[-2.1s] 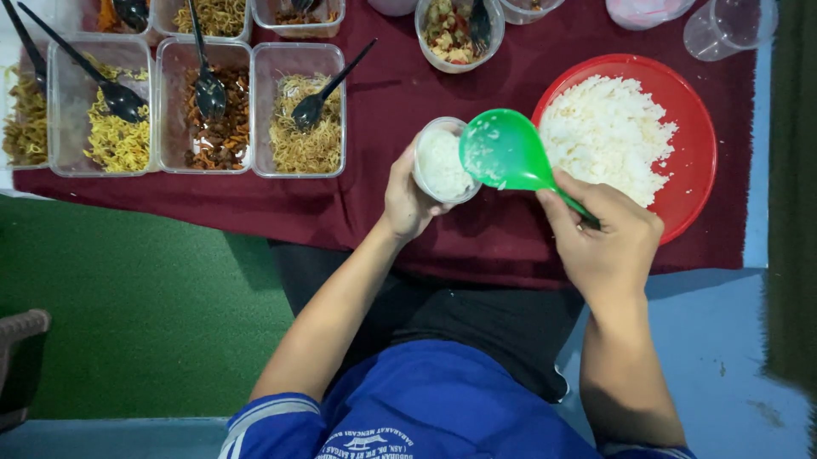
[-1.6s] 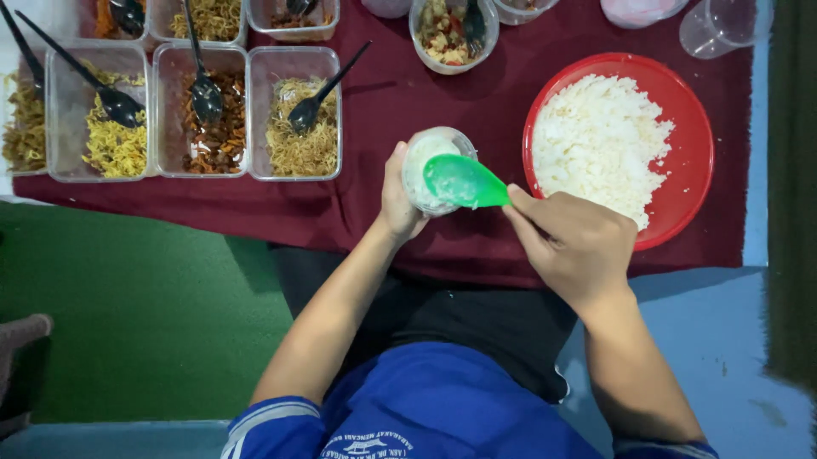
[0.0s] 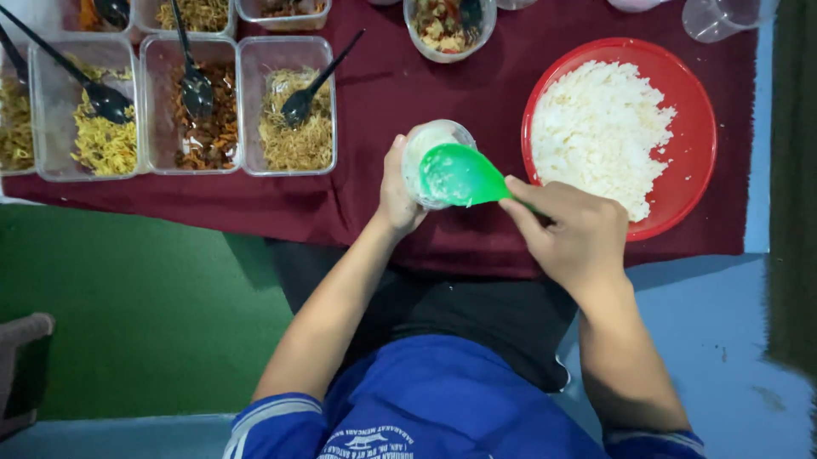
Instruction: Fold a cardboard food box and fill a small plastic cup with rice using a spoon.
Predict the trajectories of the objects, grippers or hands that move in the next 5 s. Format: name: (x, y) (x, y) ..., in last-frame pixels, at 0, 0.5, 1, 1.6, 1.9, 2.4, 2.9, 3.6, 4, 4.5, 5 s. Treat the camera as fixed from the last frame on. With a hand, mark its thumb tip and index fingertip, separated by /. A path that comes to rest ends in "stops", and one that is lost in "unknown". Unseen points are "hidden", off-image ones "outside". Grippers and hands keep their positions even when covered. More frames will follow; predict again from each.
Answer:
green plastic rice spoon: (477, 182) (518, 160) (490, 180) (476, 183) (603, 150) (682, 139) (688, 134) (675, 166) (672, 173) (666, 168) (688, 161)
left hand: (402, 136)/(441, 122) (398, 137)/(435, 106) (389, 139)/(441, 127) (389, 133)/(433, 126) (389, 124)/(450, 131) (394, 113)/(461, 131) (393, 125)/(459, 125) (392, 124)/(455, 120) (395, 122)/(456, 121) (393, 124)/(456, 124) (391, 129)/(454, 126)
right hand: (509, 198)/(509, 185) (538, 191)/(544, 172) (515, 204)/(516, 191) (505, 199)/(498, 198) (638, 177)/(626, 182) (677, 177)/(691, 157) (691, 174)/(705, 153) (686, 207)/(696, 186) (701, 209)/(694, 192) (703, 198)/(685, 179) (706, 199)/(715, 175)

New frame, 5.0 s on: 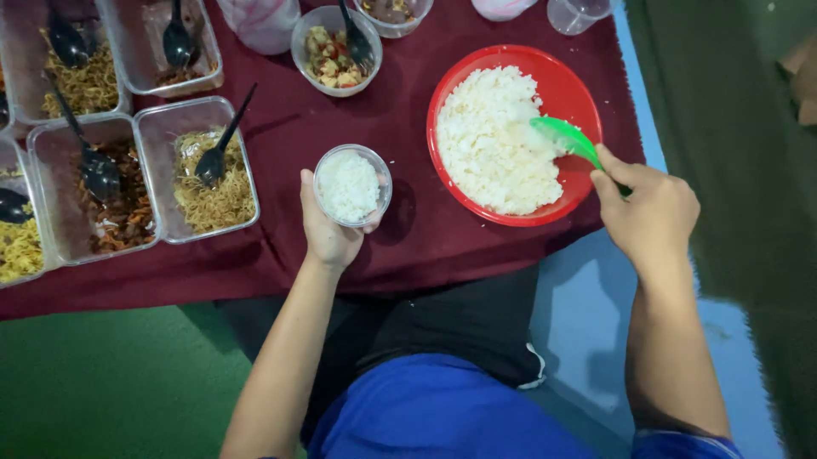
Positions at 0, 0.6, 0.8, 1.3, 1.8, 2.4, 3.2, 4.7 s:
green plastic rice spoon: (578, 143) (558, 145) (566, 139) (562, 139) (572, 138) (564, 140) (542, 155) (561, 131)
right hand: (601, 173)/(603, 150) (582, 164)/(571, 149) (594, 159)/(582, 141) (591, 163)/(585, 142) (598, 168)/(592, 147) (595, 158)/(593, 138) (574, 178)/(560, 158) (580, 162)/(582, 135)

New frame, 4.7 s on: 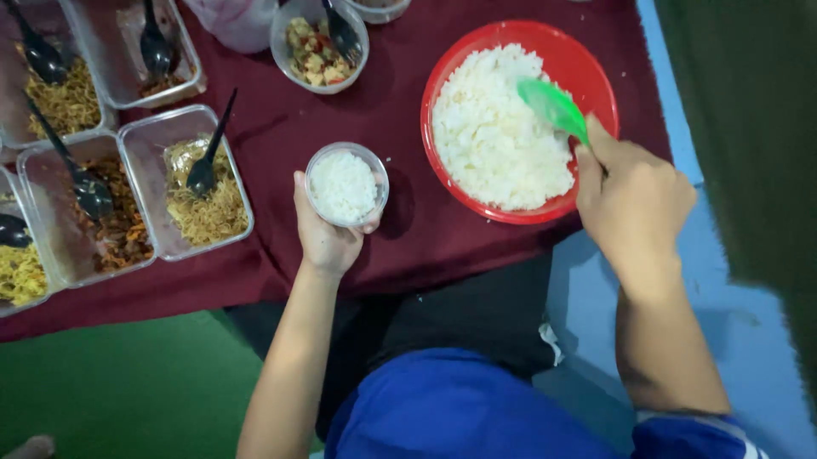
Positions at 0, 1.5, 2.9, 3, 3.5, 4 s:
green plastic rice spoon: (567, 117) (491, 152) (585, 123) (574, 137) (520, 156) (511, 164)
right hand: (589, 151)/(591, 120) (514, 183)/(509, 168) (607, 156)/(609, 141) (592, 166)/(595, 142) (537, 188)/(537, 165) (536, 176)/(525, 165)

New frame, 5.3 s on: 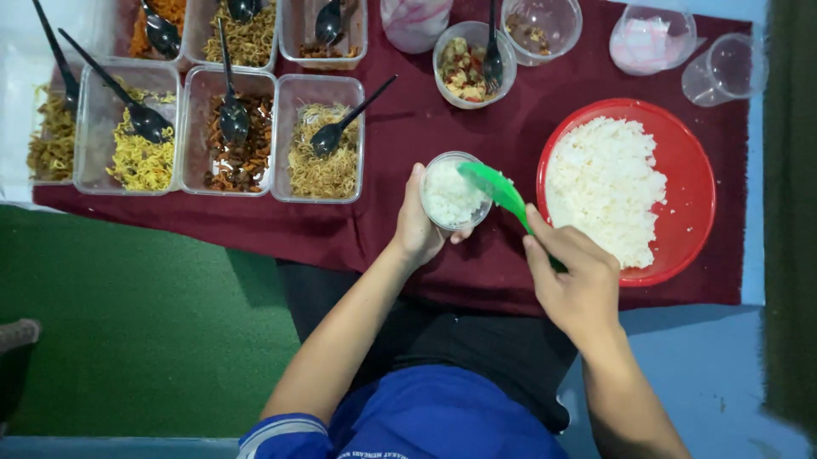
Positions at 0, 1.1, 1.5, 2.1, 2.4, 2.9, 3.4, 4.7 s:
green plastic rice spoon: (504, 195) (480, 219) (495, 215) (504, 210) (485, 229) (486, 215) (616, 204) (604, 211)
right hand: (528, 239)/(525, 212) (508, 258)/(496, 236) (519, 255)/(514, 229) (524, 250)/(527, 225) (513, 261)/(504, 242) (511, 242)/(504, 216) (628, 241)/(636, 221) (628, 235)/(621, 219)

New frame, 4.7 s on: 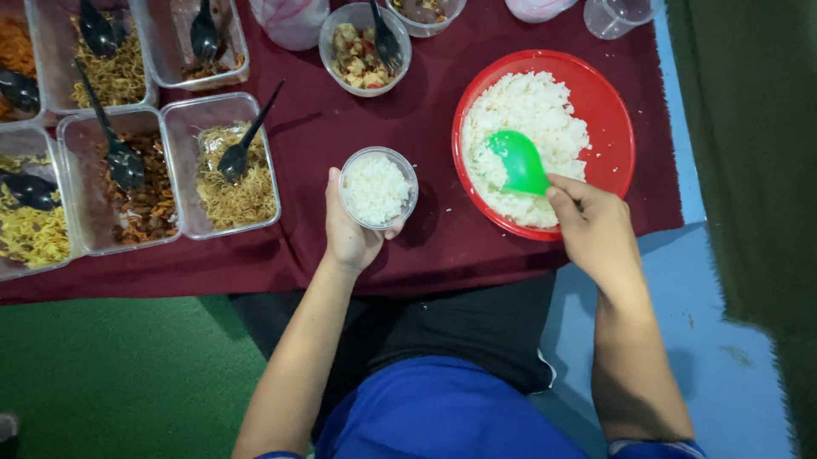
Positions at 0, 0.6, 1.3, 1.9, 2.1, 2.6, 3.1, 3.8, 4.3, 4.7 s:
green plastic rice spoon: (529, 172) (413, 172) (416, 182) (405, 209) (402, 211) (399, 206) (409, 210) (423, 215) (415, 210) (422, 203)
left hand: (330, 162)/(392, 171) (325, 166)/(389, 170) (330, 170)/(389, 165) (327, 168)/(391, 172) (330, 171)/(393, 181) (336, 177)/(391, 177) (336, 179)/(382, 159) (335, 181)/(375, 158) (345, 184)/(374, 163) (351, 193)/(372, 166)
right hand: (555, 191)/(546, 176) (451, 213)/(435, 184) (451, 226)/(437, 198) (443, 243)/(427, 217) (436, 240)/(424, 215) (431, 228)/(425, 208) (446, 221)/(432, 221) (460, 231)/(441, 227) stops

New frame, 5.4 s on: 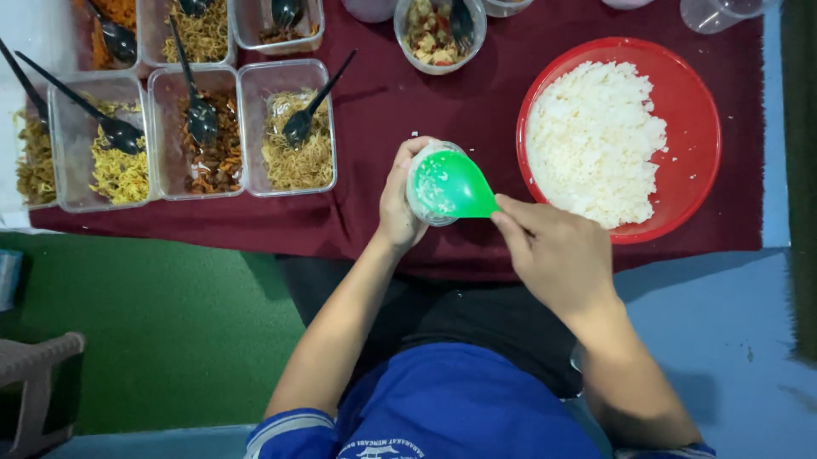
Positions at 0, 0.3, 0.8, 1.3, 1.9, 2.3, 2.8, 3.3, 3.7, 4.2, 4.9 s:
small clear plastic cup of rice: (440, 182) (429, 174) (429, 180) (440, 180) (445, 185) (440, 170) (446, 176) (438, 185) (439, 183) (437, 157) (422, 158)
green plastic rice spoon: (468, 194) (461, 192) (480, 193) (475, 199) (498, 194) (510, 186) (460, 203) (479, 193) (478, 193) (476, 177) (470, 174)
left hand: (407, 160)/(433, 145) (391, 162)/(429, 144) (389, 156)/(425, 146) (403, 152)/(444, 135) (411, 156)/(464, 151) (394, 152)/(456, 148) (405, 150)/(452, 158) (404, 154)/(457, 157) (404, 152)/(450, 146) (394, 131)/(440, 149) (382, 134)/(435, 128)
right hand: (502, 213)/(495, 199) (498, 211)/(481, 206) (511, 215)/(502, 203) (506, 216)/(500, 204) (530, 214)/(529, 199) (539, 208)/(545, 191) (494, 215)/(487, 209) (516, 214)/(514, 199) (510, 215)/(509, 193) (511, 201)/(509, 178) (500, 197)/(499, 179)

